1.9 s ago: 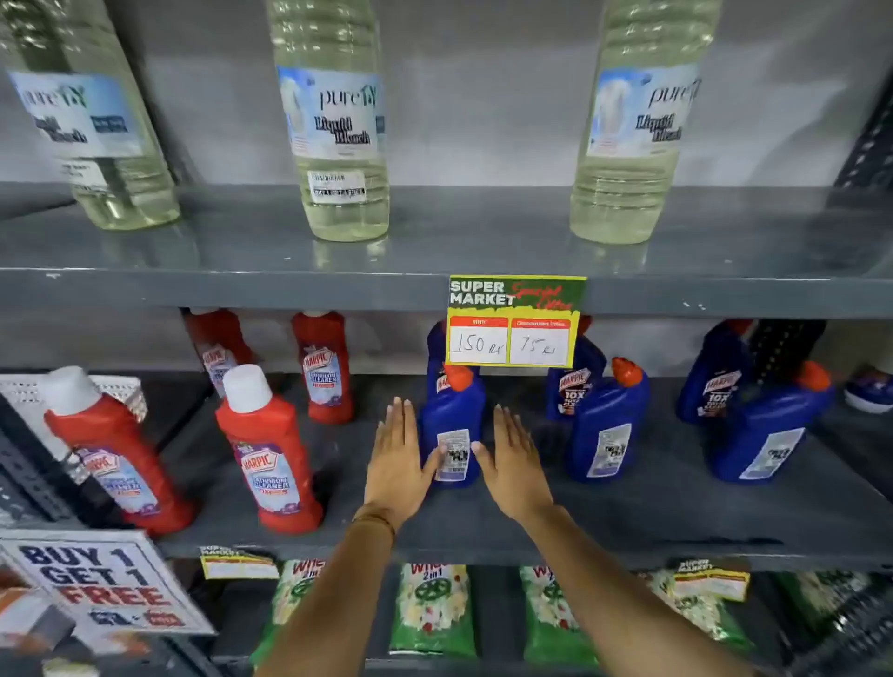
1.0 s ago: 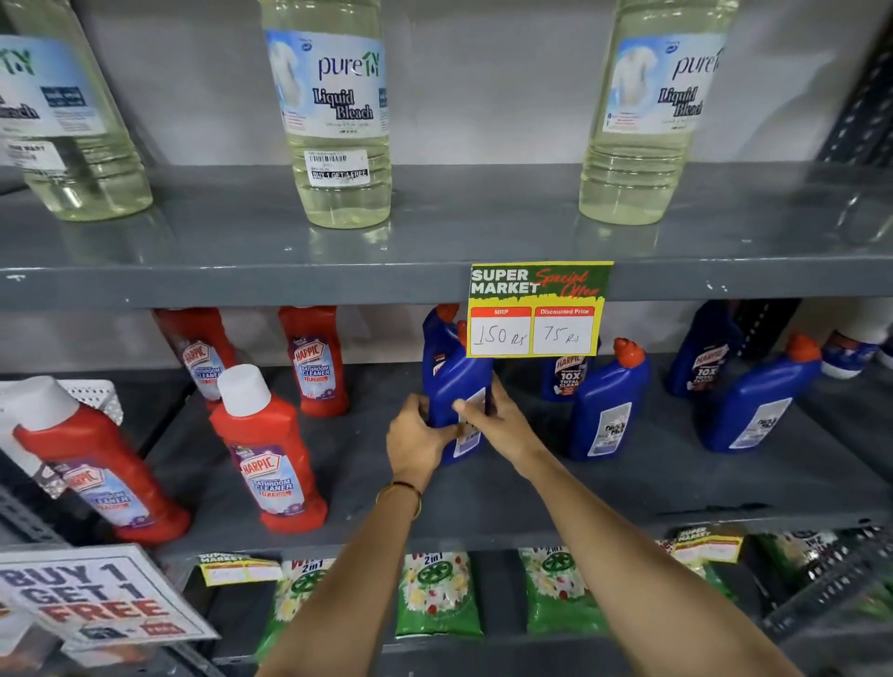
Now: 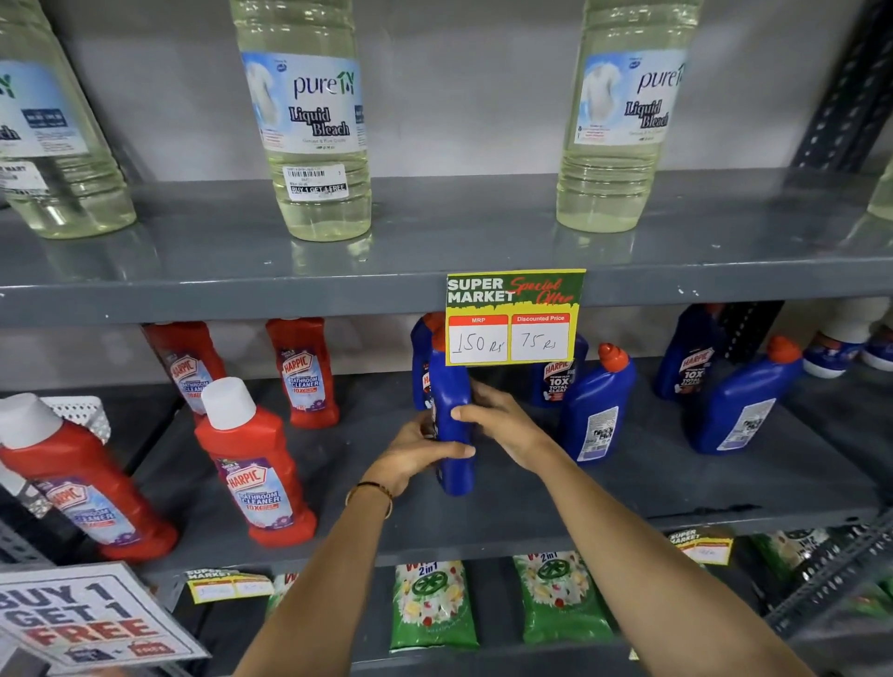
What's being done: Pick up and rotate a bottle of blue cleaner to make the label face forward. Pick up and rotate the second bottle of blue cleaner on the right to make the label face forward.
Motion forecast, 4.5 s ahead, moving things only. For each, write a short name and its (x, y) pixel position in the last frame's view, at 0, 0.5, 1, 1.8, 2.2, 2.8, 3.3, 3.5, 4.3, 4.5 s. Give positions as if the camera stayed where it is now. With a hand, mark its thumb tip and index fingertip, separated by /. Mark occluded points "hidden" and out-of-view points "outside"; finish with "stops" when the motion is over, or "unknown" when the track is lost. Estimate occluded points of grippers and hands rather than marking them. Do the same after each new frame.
blue Harpic cleaner bottle: (451, 409) (439, 416) (443, 427) stops
blue Harpic cleaner bottle: (594, 408) (594, 408) (594, 408) (594, 408) (595, 404) (606, 377) (619, 399) (614, 409) (592, 409) (590, 409)
left hand: (474, 452)/(460, 421) (452, 447)/(421, 425) (443, 457)/(421, 443) (573, 463)/(531, 431) (593, 440)/(570, 421) (606, 419)/(580, 412) (628, 461)/(629, 412) (635, 461)/(609, 425) (582, 441)/(556, 431) (585, 444)/(557, 432)
right hand: (448, 417)/(442, 387) (446, 420)/(446, 386) (456, 432)/(460, 390) (611, 433)/(648, 410) (601, 413)/(604, 390) (585, 391)/(601, 354) (619, 416)/(599, 379) (619, 420)/(597, 387) (607, 416)/(591, 385) (612, 420)/(599, 383)

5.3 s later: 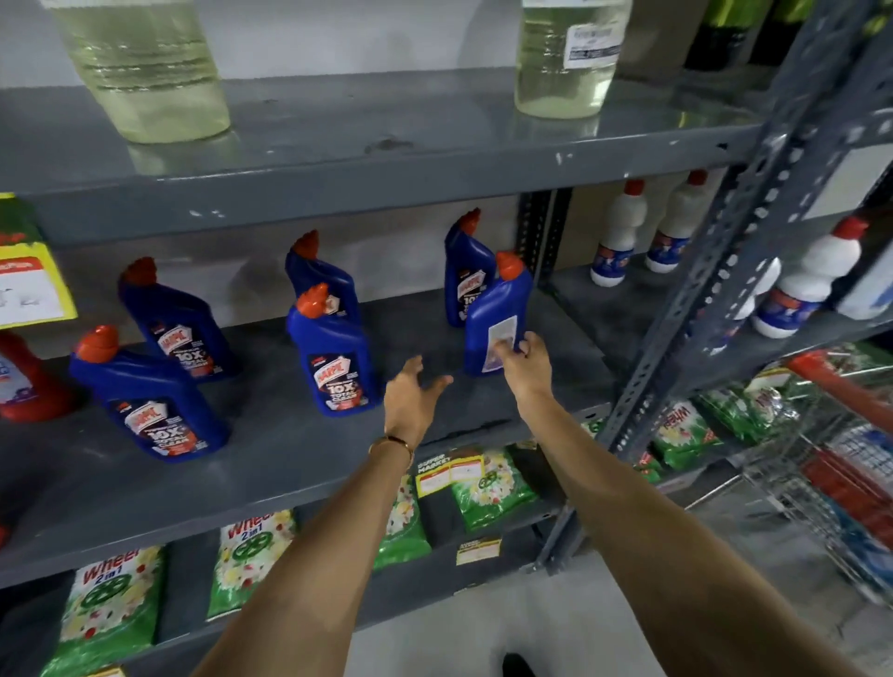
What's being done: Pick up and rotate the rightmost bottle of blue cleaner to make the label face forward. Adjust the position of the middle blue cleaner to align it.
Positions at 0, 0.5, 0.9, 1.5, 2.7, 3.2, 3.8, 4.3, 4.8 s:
blue Harpic cleaner bottle: (497, 318) (497, 314) (494, 299) (507, 303) (497, 314) (494, 318) (496, 321) (520, 349) (523, 353)
left hand: (450, 375)/(417, 356) (497, 354)/(474, 329) (500, 337)/(471, 327) (509, 368)/(496, 333) (502, 353)/(471, 342) (490, 356)/(474, 359) (486, 349)/(483, 358) (508, 380)/(497, 386) (511, 384)/(499, 390)
right hand: (494, 341)/(520, 334) (495, 333)/(503, 319) (484, 311)/(491, 290) (505, 323)/(493, 288) (511, 319)/(496, 281) (513, 347)/(512, 342) (518, 334)/(507, 350) (543, 365)/(530, 387) (547, 368)/(533, 381)

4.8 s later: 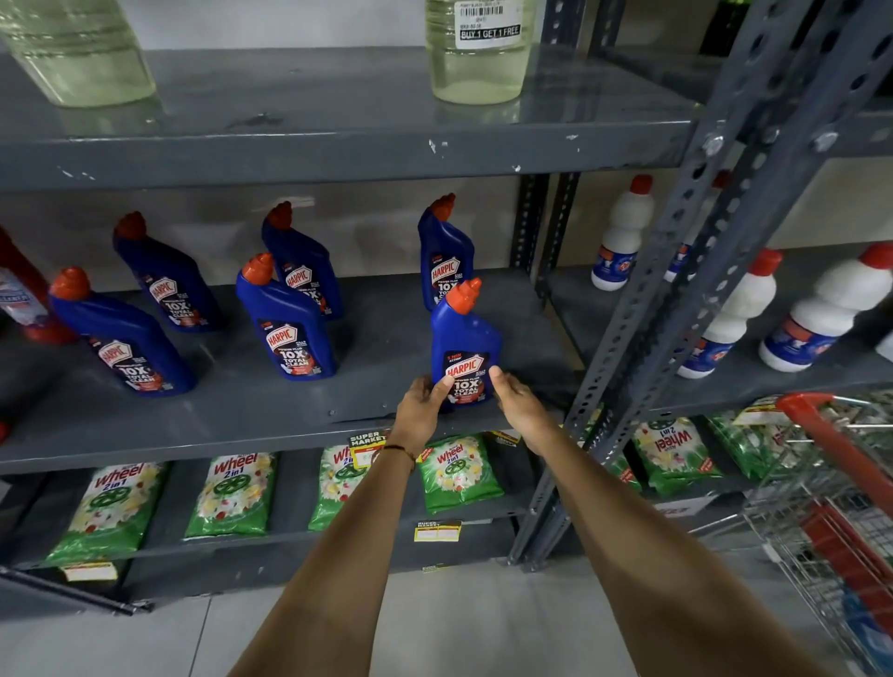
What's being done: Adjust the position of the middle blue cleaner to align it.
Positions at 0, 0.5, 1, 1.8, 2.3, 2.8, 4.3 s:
blue Harpic cleaner bottle: (286, 322) (286, 322) (286, 322) (286, 322) (290, 320) (284, 343) (281, 360)
left hand: (450, 375)/(445, 380) (450, 379)/(445, 381) (391, 377)/(387, 379) (257, 358)/(266, 368) (283, 353)/(286, 355) (274, 378)/(276, 376) (271, 397)/(272, 385)
right hand: (491, 365)/(485, 377) (478, 377)/(481, 372) (482, 389)/(491, 394) (322, 358)/(339, 366) (303, 354)/(321, 356) (302, 381)/(321, 382) (303, 396)/(320, 403)

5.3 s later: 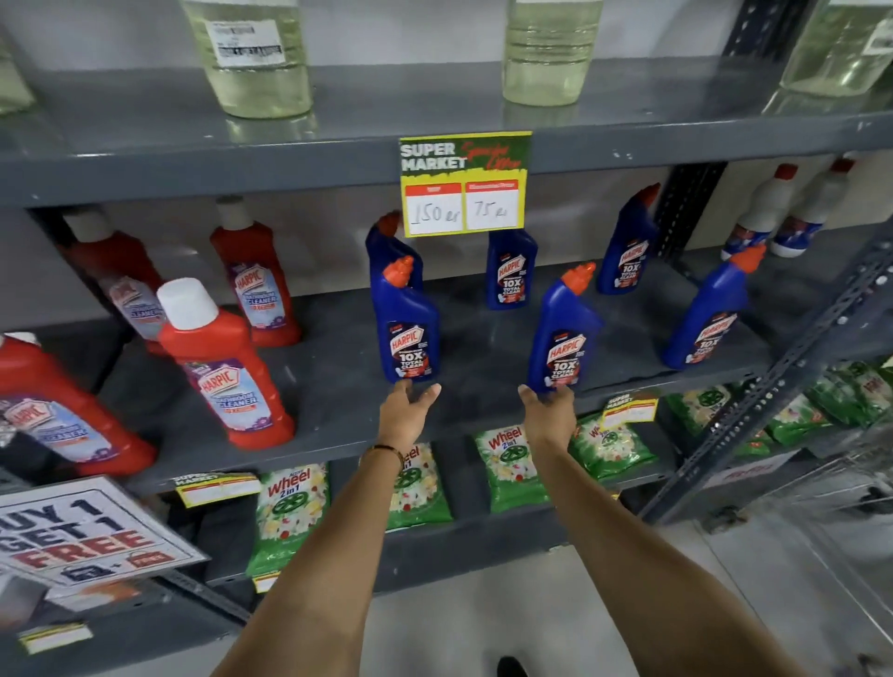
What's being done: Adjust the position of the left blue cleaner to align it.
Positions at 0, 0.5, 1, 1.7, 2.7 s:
blue Harpic cleaner bottle: (406, 325) (407, 326) (408, 326) (418, 358) (417, 358)
left hand: (436, 384)/(419, 384) (399, 359)/(391, 358) (402, 357)/(393, 355) (411, 392)/(398, 387) (411, 401)/(397, 396)
right hand: (522, 386)/(543, 386) (436, 354)/(460, 349) (423, 353)/(428, 350) (437, 387)/(440, 387) (437, 390)/(442, 393)

